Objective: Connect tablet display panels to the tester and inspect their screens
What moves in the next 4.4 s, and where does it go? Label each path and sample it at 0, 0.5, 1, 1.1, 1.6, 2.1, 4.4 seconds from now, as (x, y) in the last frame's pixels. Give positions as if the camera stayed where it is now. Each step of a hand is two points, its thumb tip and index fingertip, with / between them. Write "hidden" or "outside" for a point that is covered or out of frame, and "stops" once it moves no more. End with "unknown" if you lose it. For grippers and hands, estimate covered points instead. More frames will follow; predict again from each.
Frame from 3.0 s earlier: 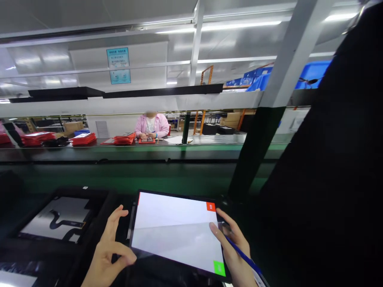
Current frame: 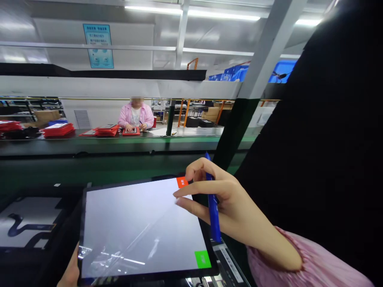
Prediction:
tablet display panel with black ribbon cable: hidden (143, 224) (148, 232) (149, 232) (154, 224) (156, 224) hidden
blue pen: (212, 199) (196, 210) (224, 225) (224, 225) (216, 211) (142, 270) outside
right hand: (176, 199)/(173, 200) (174, 194)/(177, 201) (189, 189)/(195, 190) (189, 189)/(195, 191) (195, 197)/(196, 185) (129, 266)/(119, 263) outside

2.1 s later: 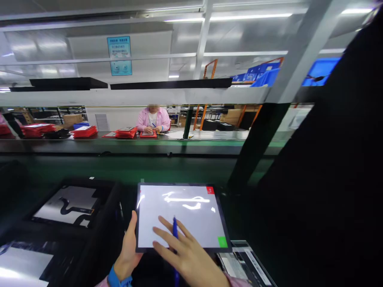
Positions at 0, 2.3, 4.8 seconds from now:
tablet display panel with black ribbon cable: (181, 217) hidden (178, 235)
blue pen: (176, 249) outside (254, 250)
orange tester flex cable: hidden (202, 260) (227, 242)
right hand: (165, 244)/(155, 241) outside (238, 238)/(232, 240)

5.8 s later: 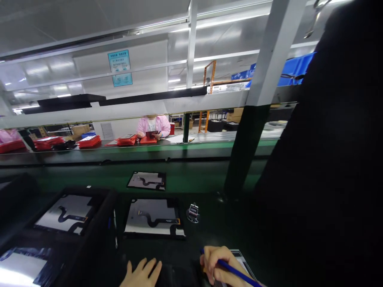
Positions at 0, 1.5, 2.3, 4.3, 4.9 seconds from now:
tablet display panel with black ribbon cable: (162, 277) outside (152, 283) outside (148, 243)
blue pen: (233, 271) (233, 274) outside outside (197, 268)
orange tester flex cable: hidden (201, 267) (189, 277) (192, 255) hidden
left hand: outside/(161, 259) outside/(160, 271) (181, 279)/(180, 285) (120, 278)/(118, 267) (111, 221)/(114, 208)
right hand: (217, 275)/(212, 273) (207, 267)/(206, 272) (186, 277)/(194, 286) (219, 260)/(213, 244) (184, 241)/(190, 216)

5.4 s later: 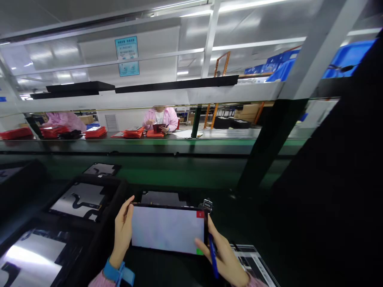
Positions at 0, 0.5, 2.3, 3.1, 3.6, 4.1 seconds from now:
tablet display panel with black ribbon cable: (169, 230) (184, 216) hidden (178, 221) (182, 228) (184, 232)
blue pen: (213, 257) (249, 245) (248, 226) (249, 231) (265, 241) (258, 233)
left hand: (132, 204)/(133, 196) (145, 238)/(147, 251) unknown
right hand: (199, 235)/(203, 208) (218, 210)/(218, 204) (201, 199)/(182, 197) (214, 197)/(217, 205) (229, 195)/(233, 201) (234, 210)/(242, 206)

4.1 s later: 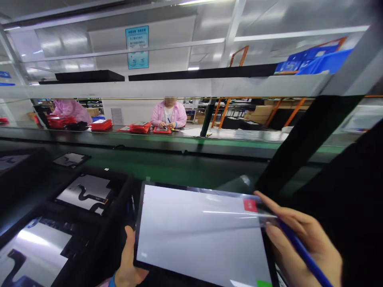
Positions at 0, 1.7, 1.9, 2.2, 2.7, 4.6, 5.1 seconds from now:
tablet display panel with black ribbon cable: (203, 238) hidden (227, 274) (217, 285) outside (215, 261) (179, 169)
blue pen: (299, 249) (264, 277) outside outside outside hidden hidden
right hand: (269, 219)/(275, 215) (252, 252)/(245, 248) (263, 271)/(249, 240) unknown

